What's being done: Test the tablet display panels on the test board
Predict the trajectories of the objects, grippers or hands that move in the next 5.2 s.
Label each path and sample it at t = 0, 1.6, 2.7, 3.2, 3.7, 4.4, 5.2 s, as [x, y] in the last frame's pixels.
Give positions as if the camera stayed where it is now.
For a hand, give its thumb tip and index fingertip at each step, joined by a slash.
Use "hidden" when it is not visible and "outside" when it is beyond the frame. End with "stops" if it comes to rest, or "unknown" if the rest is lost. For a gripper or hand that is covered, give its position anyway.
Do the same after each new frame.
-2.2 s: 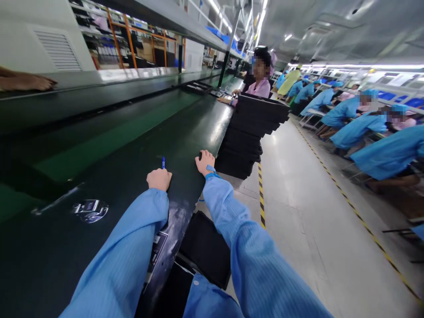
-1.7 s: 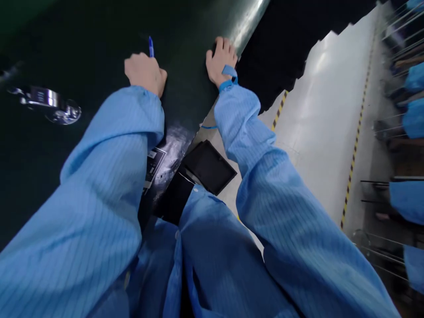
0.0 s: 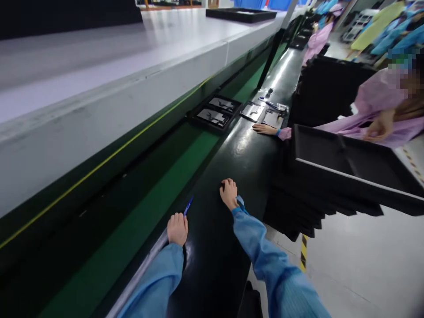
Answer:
blue pen: [187, 208] [180, 205] hidden hidden hidden hidden outside
black two-compartment tray: [216, 112] [195, 136] [202, 296] outside outside hidden outside
tablet display panel with flex cable: [212, 117] [188, 143] outside outside outside hidden outside
tablet display panel with flex cable: [223, 104] [202, 126] outside outside outside hidden outside
right hand: [222, 187]/[222, 184] [200, 165]/[202, 160] outside/[193, 317] outside outside unknown

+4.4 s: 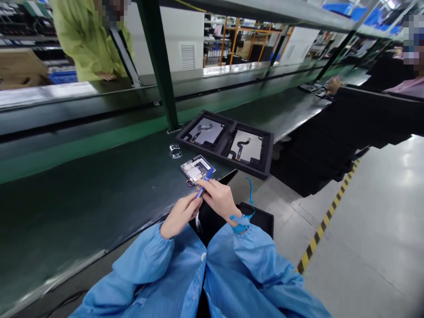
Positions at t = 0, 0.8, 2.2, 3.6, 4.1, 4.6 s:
blue pen: [205, 184] [235, 162] [236, 159] [289, 168] [240, 173] [210, 177]
black two-compartment tray: [227, 141] [231, 141] [236, 136] [226, 134] stops
tablet display panel with flex cable: [205, 132] [207, 129] [216, 127] hidden hidden [149, 165]
tablet display panel with flex cable: [246, 148] [252, 144] [255, 140] [248, 143] stops
left hand: [202, 196]/[199, 207] [184, 152]/[178, 144] [207, 132]/[202, 132] unknown
right hand: [200, 188]/[193, 184] [230, 160]/[229, 159] [231, 155]/[230, 154] [250, 159]/[259, 154] unknown

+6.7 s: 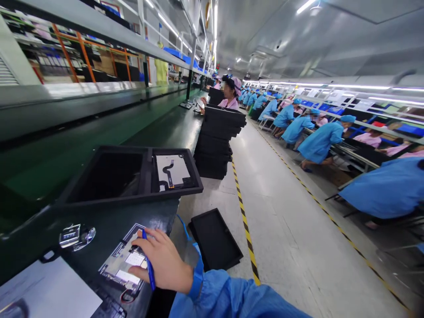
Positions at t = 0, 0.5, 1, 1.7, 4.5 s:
blue pen: [148, 260] [168, 246] [118, 292] outside [160, 231]
tablet display panel with flex cable: [46, 296] [46, 296] outside outside outside
right hand: [129, 272]/[130, 244] [146, 243]/[146, 234] outside/[88, 317] outside [138, 256]/[128, 232]

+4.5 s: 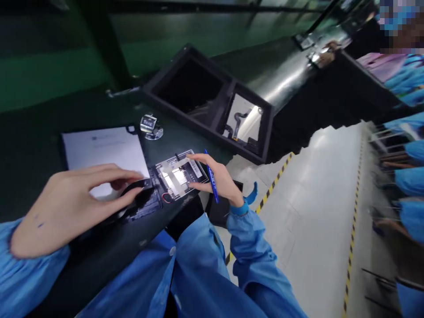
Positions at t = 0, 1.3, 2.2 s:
blue pen: [212, 178] [193, 175] [188, 175]
left hand: [139, 186]/[140, 180] [146, 171]/[148, 169] [150, 171]/[156, 173]
right hand: [186, 184]/[187, 158] [179, 170]/[174, 159] [173, 169]/[167, 161]

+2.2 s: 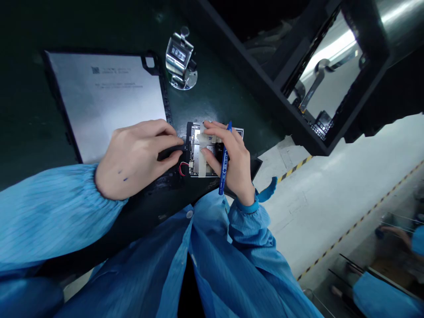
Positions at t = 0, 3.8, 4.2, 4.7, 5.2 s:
blue pen: [225, 160] [247, 156] [240, 158] [189, 204] [167, 222]
tablet display panel with flex cable: [109, 110] [118, 139] [127, 156] [130, 130] [136, 122]
clear protective film: hidden [105, 123] [112, 130] [127, 128] [133, 119]
left hand: [178, 145]/[184, 147] [46, 133]/[46, 107] [36, 122]/[69, 128] [42, 117]/[95, 126] [55, 127]/[99, 120]
right hand: [207, 146]/[201, 134] [238, 134]/[231, 137] [233, 135]/[232, 147] [162, 191]/[143, 179] [130, 203]/[116, 192]

